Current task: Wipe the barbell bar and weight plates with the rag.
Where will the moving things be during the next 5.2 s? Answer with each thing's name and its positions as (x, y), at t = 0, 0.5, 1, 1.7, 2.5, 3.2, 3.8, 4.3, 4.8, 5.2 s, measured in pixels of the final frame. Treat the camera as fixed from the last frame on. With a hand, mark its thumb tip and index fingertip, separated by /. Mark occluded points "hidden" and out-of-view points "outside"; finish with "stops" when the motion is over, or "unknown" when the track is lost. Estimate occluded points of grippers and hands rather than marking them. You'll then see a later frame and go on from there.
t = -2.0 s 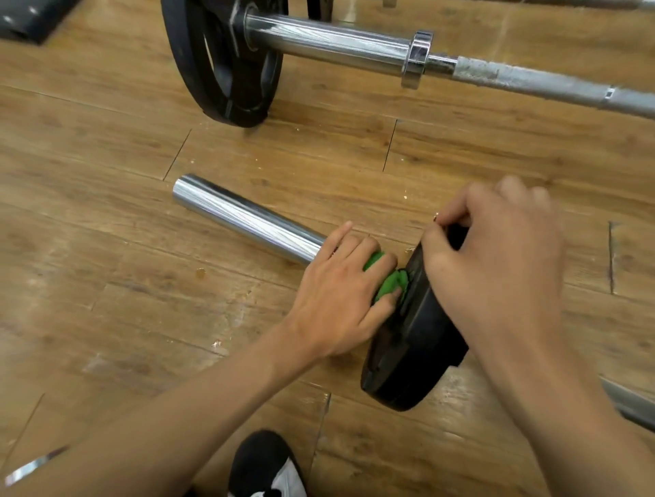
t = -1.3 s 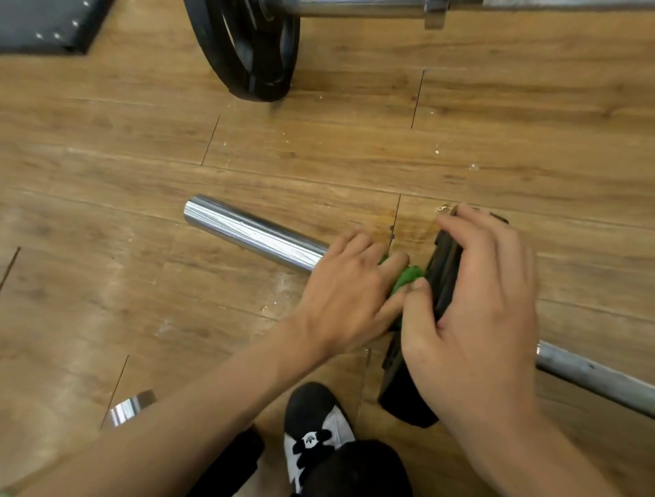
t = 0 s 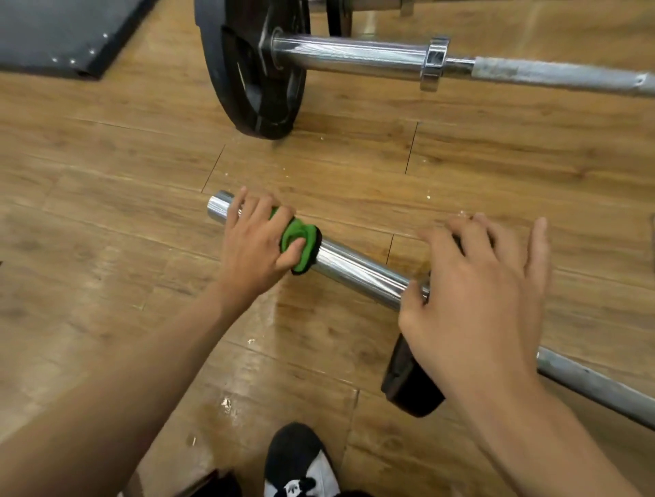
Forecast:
green rag with black trim: (297, 242) (305, 224) (385, 265) (380, 307) (378, 325) (309, 310) (328, 295) (295, 267) (259, 231) (301, 245)
barbell with medium black plate: (435, 323) (446, 296) (441, 297) (435, 346) (439, 372) (428, 388) (431, 372) (441, 343) (426, 327) (434, 305)
left hand: (303, 233)/(283, 224) (314, 219)/(295, 203) (381, 256)/(367, 248) (383, 301)/(359, 290) (386, 320)/(364, 308) (314, 314)/(311, 285) (335, 277)/(317, 285) (299, 244)/(286, 242) (256, 209)/(251, 209) (293, 217)/(285, 220)
right hand: (421, 294)/(431, 251) (432, 244)/(442, 221) (429, 254)/(442, 242) (418, 307)/(395, 259) (400, 307)/(419, 209) (401, 326)/(395, 245) (397, 299)/(408, 248) (374, 315)/(402, 295) (356, 268)/(390, 251) (335, 241)/(364, 242)

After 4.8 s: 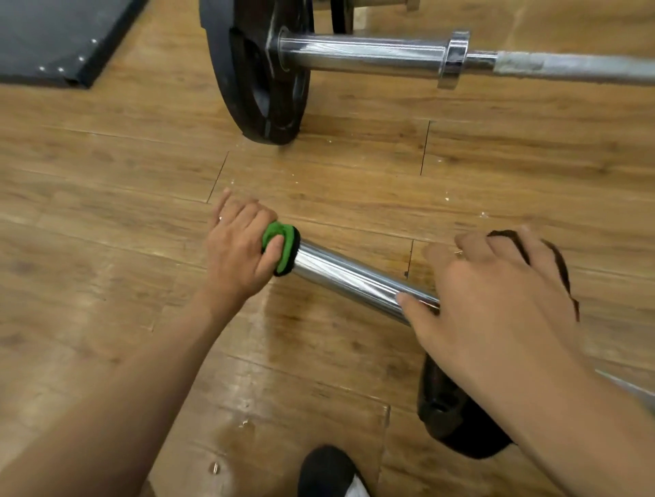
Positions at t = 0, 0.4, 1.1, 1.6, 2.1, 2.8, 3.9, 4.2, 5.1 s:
green rag with black trim: (278, 245) (325, 258) (328, 331) (295, 322) (267, 313) (441, 324) (250, 269) (390, 327) (313, 241)
barbell with medium black plate: (481, 348) (501, 325) (474, 385) (472, 407) (482, 411) (484, 366) (458, 367) (454, 375) (469, 381)
left hand: (277, 222)/(268, 221) (316, 229)/(304, 231) (325, 305)/(312, 305) (289, 298)/(275, 310) (265, 294)/(251, 304) (447, 317)/(417, 313) (259, 244)/(247, 254) (399, 311)/(369, 315) (340, 215)/(280, 230)
right hand: (399, 286)/(428, 263) (367, 255)/(392, 252) (364, 355)/(363, 328) (353, 372)/(356, 345) (357, 382)/(359, 354) (482, 302)/(514, 247) (458, 353)/(527, 282) (455, 360)/(516, 287) (480, 350)/(487, 321)

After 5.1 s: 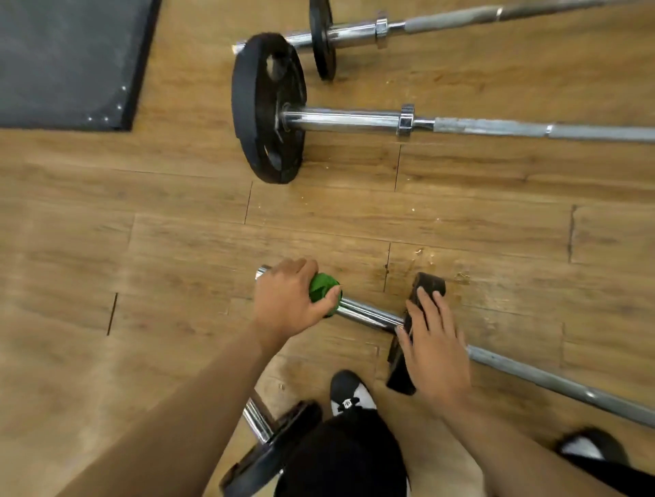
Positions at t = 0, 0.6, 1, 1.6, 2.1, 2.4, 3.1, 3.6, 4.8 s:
green rag with black trim: (323, 291) outside hidden outside outside (57, 8) (217, 87) (253, 100) (265, 86)
barbell with medium black plate: (418, 332) (312, 287) (312, 287) (312, 287) (312, 287) (312, 287) hidden hidden hidden
barbell with large black grip plate: (379, 121) (379, 121) (379, 121) (379, 121) (379, 121) (379, 121) (379, 121) (359, 119) (324, 113)
right hand: (403, 325)/(413, 308) outside unknown

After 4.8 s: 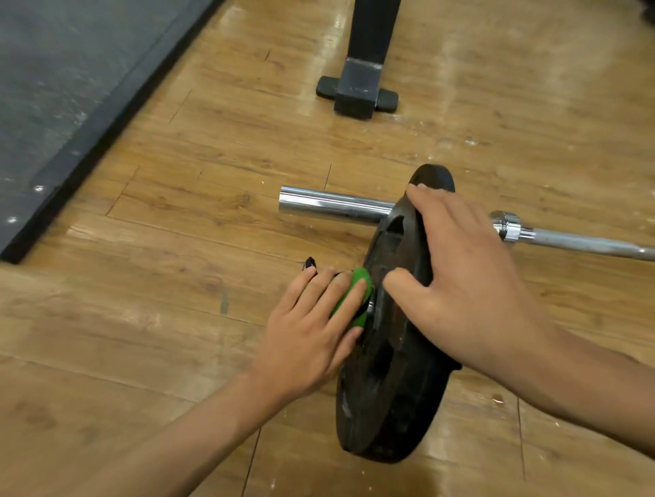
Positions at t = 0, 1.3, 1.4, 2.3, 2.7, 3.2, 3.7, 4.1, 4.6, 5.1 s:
green rag with black trim: (355, 292) (349, 288) (351, 295) (368, 292) (356, 329) (340, 319) (356, 265) (354, 297) (351, 343) (338, 383)
barbell with large black grip plate: (425, 333) (432, 323) (428, 330) (428, 321) (425, 364) (417, 370) (418, 308) (425, 290) (422, 346) (407, 407)
left hand: (356, 318)/(353, 281) (362, 311)/(355, 292) (355, 326)/(353, 290) (377, 247)/(355, 266) (360, 316)/(345, 314) (349, 350)/(349, 308) (355, 292)/(360, 256) (374, 236)/(358, 256) (360, 287)/(341, 303) (354, 337)/(328, 351)
right hand: (389, 265)/(404, 181) (393, 272)/(391, 205) (393, 282)/(388, 212) (399, 253)/(398, 199) (371, 335)/(368, 251) (383, 344)/(375, 267) (401, 262)/(388, 207) (415, 227)/(401, 178) (383, 283)/(372, 221) (366, 399)/(344, 328)

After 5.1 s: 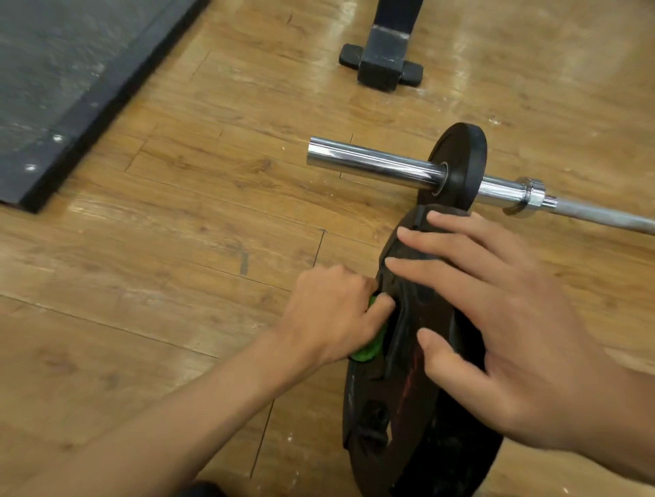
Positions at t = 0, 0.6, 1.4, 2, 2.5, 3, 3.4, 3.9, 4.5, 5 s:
green rag with black trim: (368, 336) (376, 316) (373, 307) (364, 249) outside (517, 332) (515, 348) (439, 313) (504, 332) (504, 318)
barbell with large black grip plate: (440, 359) (448, 360) (465, 344) (523, 338) outside outside outside outside (645, 373) outside
left hand: (387, 291)/(358, 306) (385, 303)/(363, 306) (390, 266)/(357, 282) (377, 215)/(351, 218) outside/(641, 189) (534, 345)/(498, 313) (554, 367)/(517, 277) (526, 349)/(525, 254) (538, 345)/(538, 253) (536, 334)/(521, 253)
right hand: (418, 334)/(390, 271) (425, 312)/(397, 254) (437, 260)/(406, 217) (449, 244)/(432, 181) (627, 296)/(565, 233) outside/(622, 275) (516, 335)/(491, 294) (461, 332)/(456, 291) (521, 346)/(514, 314) (512, 336)/(518, 295)

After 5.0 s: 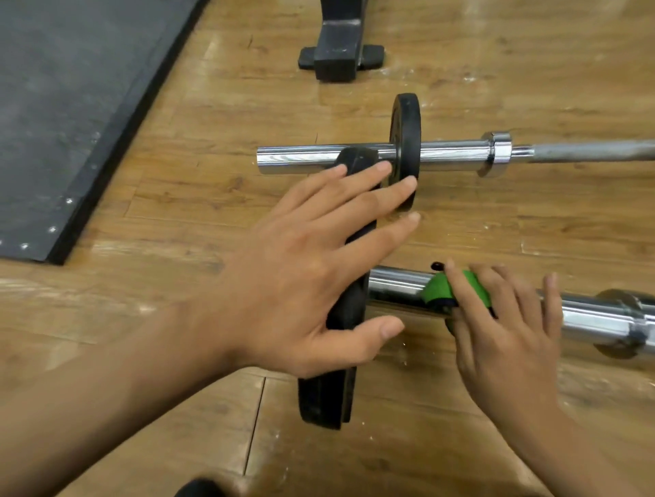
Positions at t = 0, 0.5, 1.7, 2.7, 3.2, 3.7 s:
green rag with black trim: (453, 289) (489, 259) (417, 231) (458, 233) (467, 215) (476, 216)
barbell with large black grip plate: (481, 302) (470, 258) (510, 236) (515, 217) (515, 182) (498, 188)
left hand: (396, 301)/(402, 219) (411, 267)/(398, 176) (402, 193)/(382, 132) (393, 145)/(389, 94) (408, 89)/(399, 45) (404, 110)/(399, 66)
right hand: (466, 307)/(462, 261) (501, 273)/(505, 232) (408, 246)/(405, 208) (474, 255)/(441, 226) (494, 240)/(454, 203) (470, 232)/(471, 187)

